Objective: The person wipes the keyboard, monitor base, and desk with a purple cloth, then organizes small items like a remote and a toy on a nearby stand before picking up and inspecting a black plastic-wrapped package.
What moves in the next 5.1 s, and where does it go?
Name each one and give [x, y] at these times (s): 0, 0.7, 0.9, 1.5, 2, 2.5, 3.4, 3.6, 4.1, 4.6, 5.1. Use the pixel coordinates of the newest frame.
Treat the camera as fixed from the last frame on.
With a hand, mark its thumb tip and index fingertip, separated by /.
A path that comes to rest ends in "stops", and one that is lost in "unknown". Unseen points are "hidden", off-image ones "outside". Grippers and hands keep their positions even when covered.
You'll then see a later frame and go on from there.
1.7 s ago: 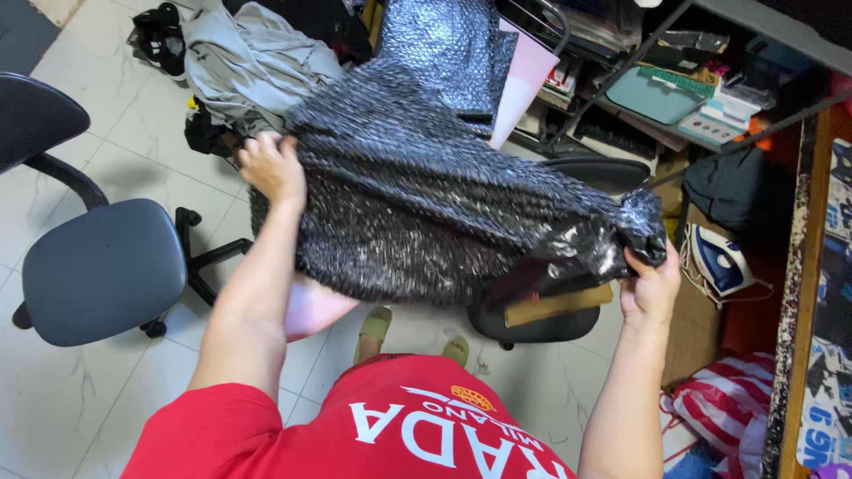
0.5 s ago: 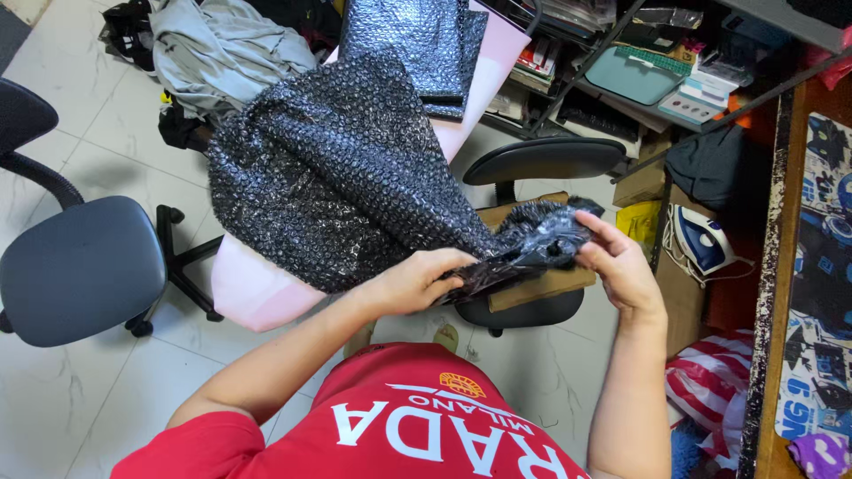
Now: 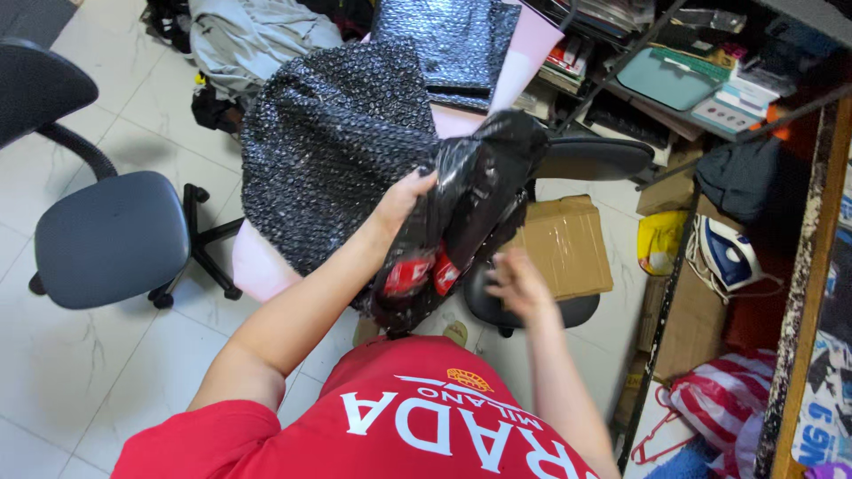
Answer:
black bubble-lined plastic wrapping with red tape: [393, 193] [395, 183] [391, 180] [399, 178] [413, 181] [403, 187] [375, 192] [385, 199] [396, 186] [423, 188] [429, 190]
left hand: [437, 174]/[455, 171] [430, 219]/[431, 199] [395, 174]/[413, 164] [430, 180]/[435, 172] [412, 156]/[378, 150] [451, 165]/[472, 164] [440, 142]/[444, 146] [464, 163]/[463, 152] [444, 190]/[458, 181] [451, 184]/[457, 180] [458, 206]/[459, 199]
right hand: [515, 252]/[504, 255] [549, 247]/[537, 219] [535, 269]/[530, 233] [543, 263]/[547, 236] [533, 260]/[547, 226] [496, 260]/[502, 230] [594, 232]/[596, 228] [501, 214]/[508, 193] [531, 215]/[546, 198] [576, 195]/[604, 192] [571, 192]/[590, 187]

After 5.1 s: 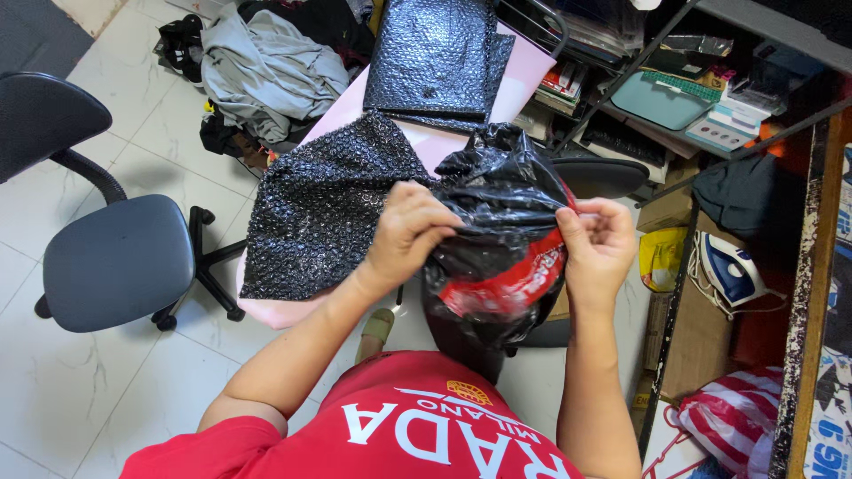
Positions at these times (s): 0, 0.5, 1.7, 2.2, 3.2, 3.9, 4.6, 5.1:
black bubble-lined plastic wrapping with red tape: [426, 213] [415, 216] [439, 240] [560, 241] [745, 270] [628, 280] [633, 256] [632, 283]
left hand: [454, 228]/[455, 221] [379, 153]/[384, 147] [397, 134]/[397, 134] [475, 274]/[432, 196] [561, 309]/[571, 257] [626, 275]/[651, 257] [541, 235]/[535, 185] [511, 206]/[509, 187]
right hand: [562, 212]/[580, 208] [554, 262]/[552, 259] [541, 234]/[577, 224] [788, 214]/[775, 220] outside [627, 339]/[620, 323] [674, 300]/[660, 274] [718, 342]/[691, 310]

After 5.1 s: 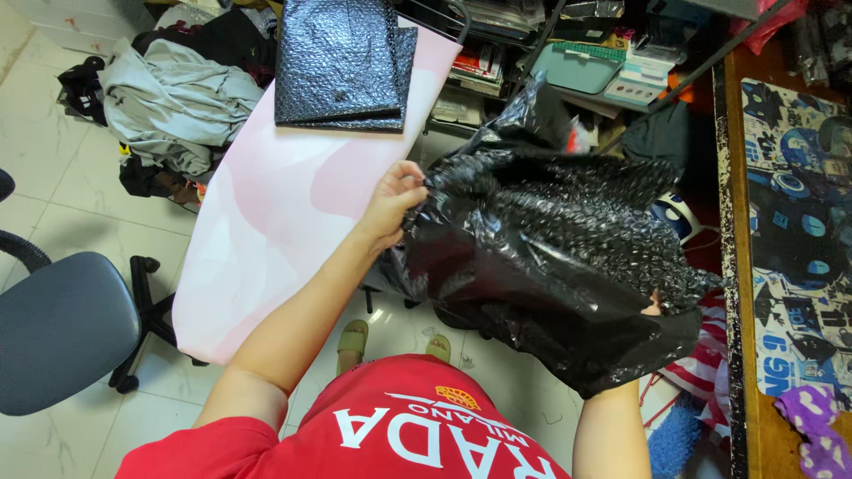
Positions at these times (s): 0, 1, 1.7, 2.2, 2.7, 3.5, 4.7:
black bubble-lined plastic wrapping with red tape: [552, 246] [517, 255] [526, 243] [508, 235] [351, 181] [254, 238] [284, 197]
left hand: [426, 195]/[419, 177] [396, 172]/[390, 162] [373, 201]/[374, 155] [409, 185]/[415, 131] [39, 188]/outside [83, 255]/[84, 250] [273, 169]/[251, 130]
right hand: [639, 285]/[613, 260] [664, 304]/[620, 275] [670, 291]/[710, 270] [654, 281]/[667, 247] [585, 278]/[577, 226] [408, 285]/[406, 263] [285, 180]/[296, 146]

